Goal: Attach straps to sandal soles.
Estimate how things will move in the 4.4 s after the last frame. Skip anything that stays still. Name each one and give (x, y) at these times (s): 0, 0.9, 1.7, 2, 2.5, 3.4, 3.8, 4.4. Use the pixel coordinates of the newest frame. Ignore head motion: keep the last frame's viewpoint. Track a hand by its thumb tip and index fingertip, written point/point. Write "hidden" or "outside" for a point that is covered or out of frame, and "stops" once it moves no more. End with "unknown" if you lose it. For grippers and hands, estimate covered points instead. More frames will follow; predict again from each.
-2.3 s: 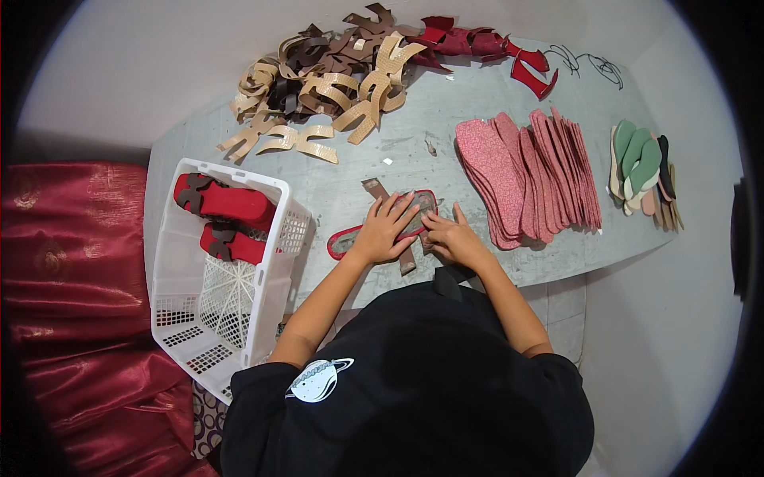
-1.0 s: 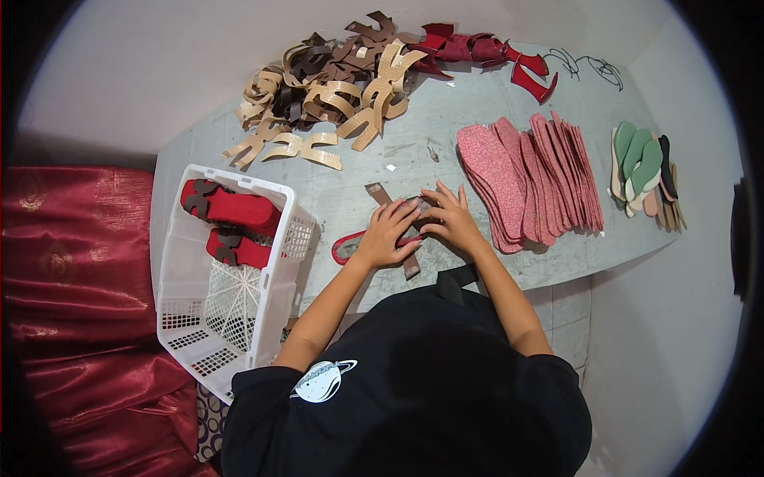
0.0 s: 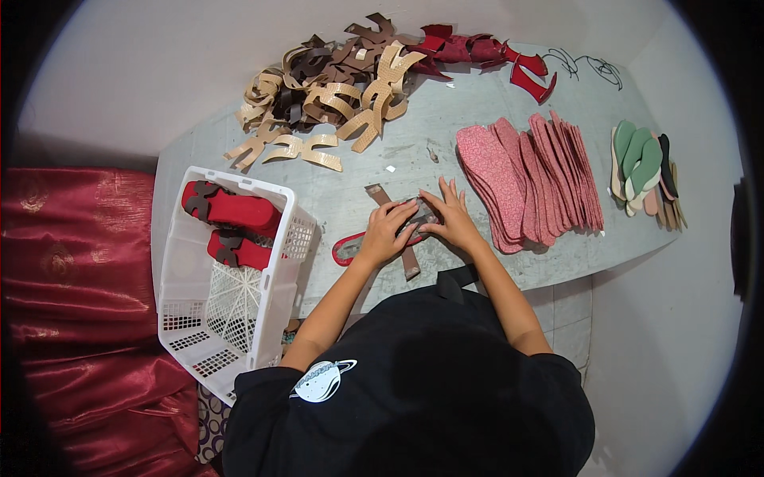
left hand: (414, 227)/(415, 209) (411, 223)/(414, 212) (419, 234)/(424, 225) (416, 231)/(423, 223) (416, 226)/(418, 218) (385, 189)/(372, 174) (386, 185)/(379, 172) (397, 185)/(397, 185)
right hand: (421, 231)/(421, 192) (419, 232)/(411, 195) (425, 236)/(426, 207) (425, 234)/(425, 205) (423, 231)/(423, 209) (421, 233)/(421, 210) unknown

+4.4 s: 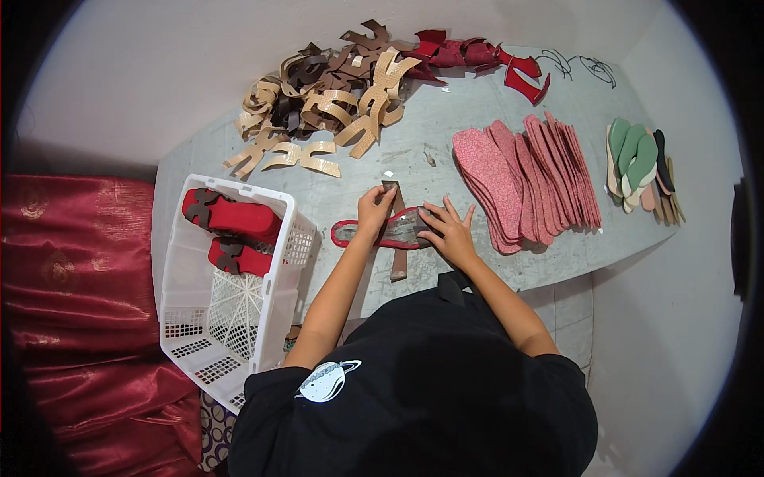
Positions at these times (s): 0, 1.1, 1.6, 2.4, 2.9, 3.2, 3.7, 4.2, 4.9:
left hand: (394, 190)/(394, 190) (393, 208)/(394, 203) (400, 232)/(404, 227) (400, 240)/(406, 234) (399, 241)/(406, 234) (398, 242)/(407, 235) (398, 245)/(408, 233) (388, 261)/(407, 237) (394, 268)/(408, 239)

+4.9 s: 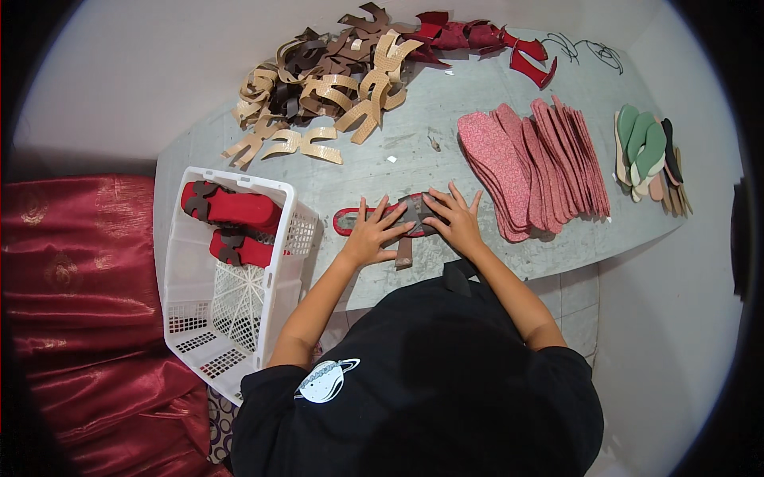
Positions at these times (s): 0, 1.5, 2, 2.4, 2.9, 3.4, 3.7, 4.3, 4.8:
left hand: (400, 255)/(414, 225) (404, 234)/(414, 223) (413, 233)/(409, 224) (415, 230)/(402, 194) (414, 224)/(401, 188) (413, 225)/(405, 193) (414, 222)/(404, 197) (409, 225)/(408, 212) (415, 240)/(413, 212)

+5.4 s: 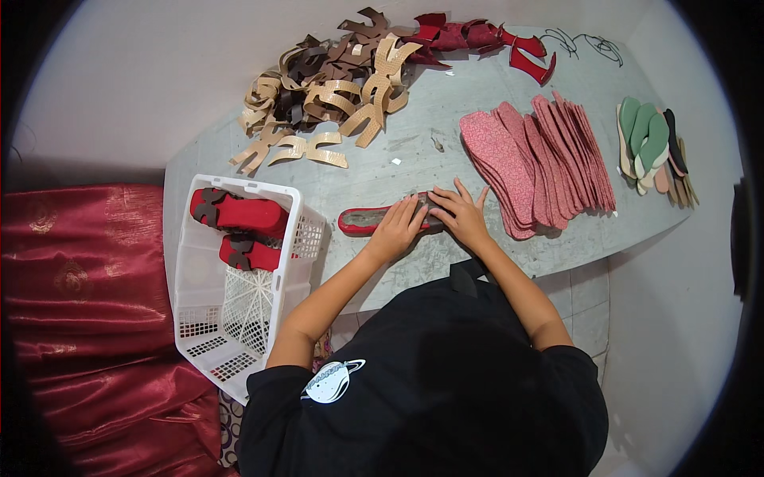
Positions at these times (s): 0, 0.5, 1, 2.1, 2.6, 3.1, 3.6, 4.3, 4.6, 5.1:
red sandal with brown strap: (394, 218) (393, 208) (413, 200) (412, 220) (355, 213) (243, 242) (233, 260) (257, 251) stops
left hand: (418, 227)/(424, 206) (417, 205)/(422, 196) (423, 190)/(421, 181) (416, 198)/(410, 191) (350, 187)/(345, 173) (236, 214)/(230, 205) (211, 248)/(213, 248) (241, 238)/(242, 245) stops
right hand: (433, 214)/(430, 196) (436, 199)/(430, 191) (450, 198)/(447, 172) (433, 201)/(433, 173) (368, 185)/(359, 153) (286, 208)/(269, 179) (270, 239)/(261, 231) (287, 271)/(296, 257) stops

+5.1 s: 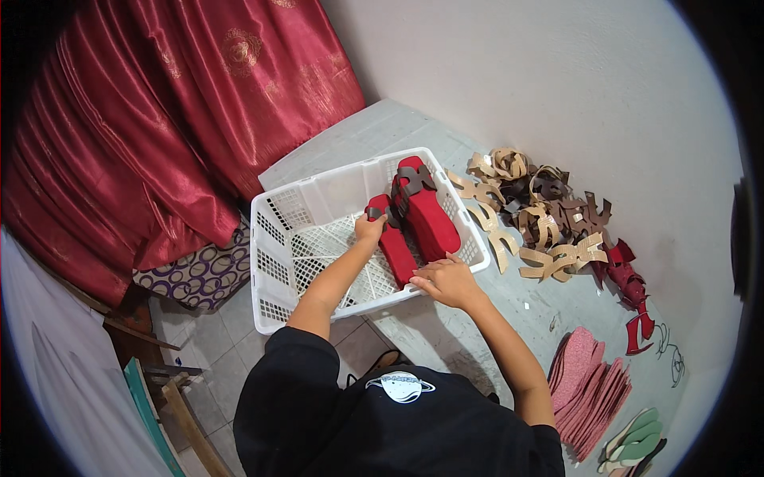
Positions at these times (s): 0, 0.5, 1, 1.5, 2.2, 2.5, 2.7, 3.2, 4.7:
left hand: (386, 215)/(381, 216) (387, 218)/(373, 218) (386, 219)/(373, 214) (386, 221)/(368, 211) (388, 221)/(364, 212) (374, 206)/(350, 208) (395, 177)/(368, 161) (544, 263)/(548, 226) (553, 347)/(551, 346)
right hand: (414, 282)/(420, 277) (400, 269)/(403, 266) (409, 282)/(399, 267) (405, 280)/(399, 269) (405, 282)/(398, 268) (404, 252)/(400, 248) (434, 226)/(430, 219) (560, 283)/(561, 275) (546, 376)/(569, 373)

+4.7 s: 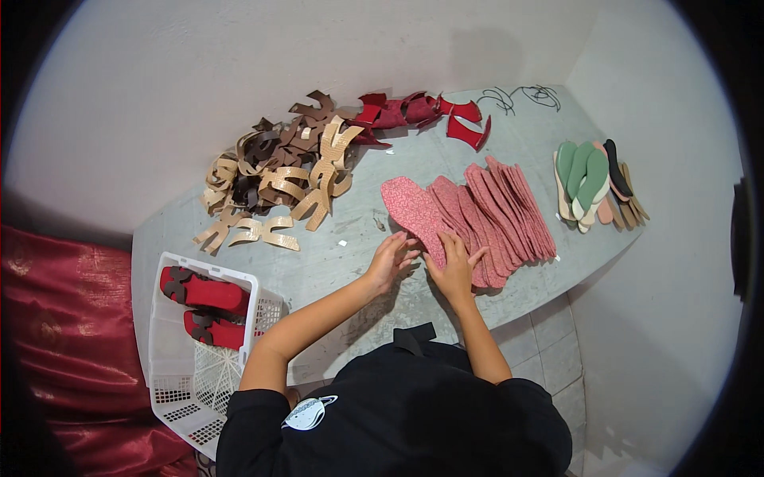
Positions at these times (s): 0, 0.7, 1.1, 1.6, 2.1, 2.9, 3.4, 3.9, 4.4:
pink patterned sole: (420, 221) (296, 209) (286, 205) (302, 212) (305, 211) (309, 212) (308, 204) (332, 233) (365, 292)
dark brown H-shaped strap: hidden hidden hidden hidden hidden (282, 129) (283, 114) (259, 128) (356, 256)
left hand: (400, 236)/(403, 233) (290, 205)/(297, 204) (279, 200)/(283, 195) (296, 201)/(301, 197) (298, 202)/(303, 198) (301, 198)/(310, 194) (300, 193)/(307, 186) (325, 217)/(334, 208) (352, 280)/(357, 269)
right hand: (427, 257)/(441, 231) (340, 238)/(346, 202) (316, 179)/(315, 163) (317, 159)/(316, 152) (325, 152)/(321, 146) (293, 104)/(288, 102) (303, 80)/(300, 79) (312, 118)/(309, 110) (402, 257)/(399, 252)

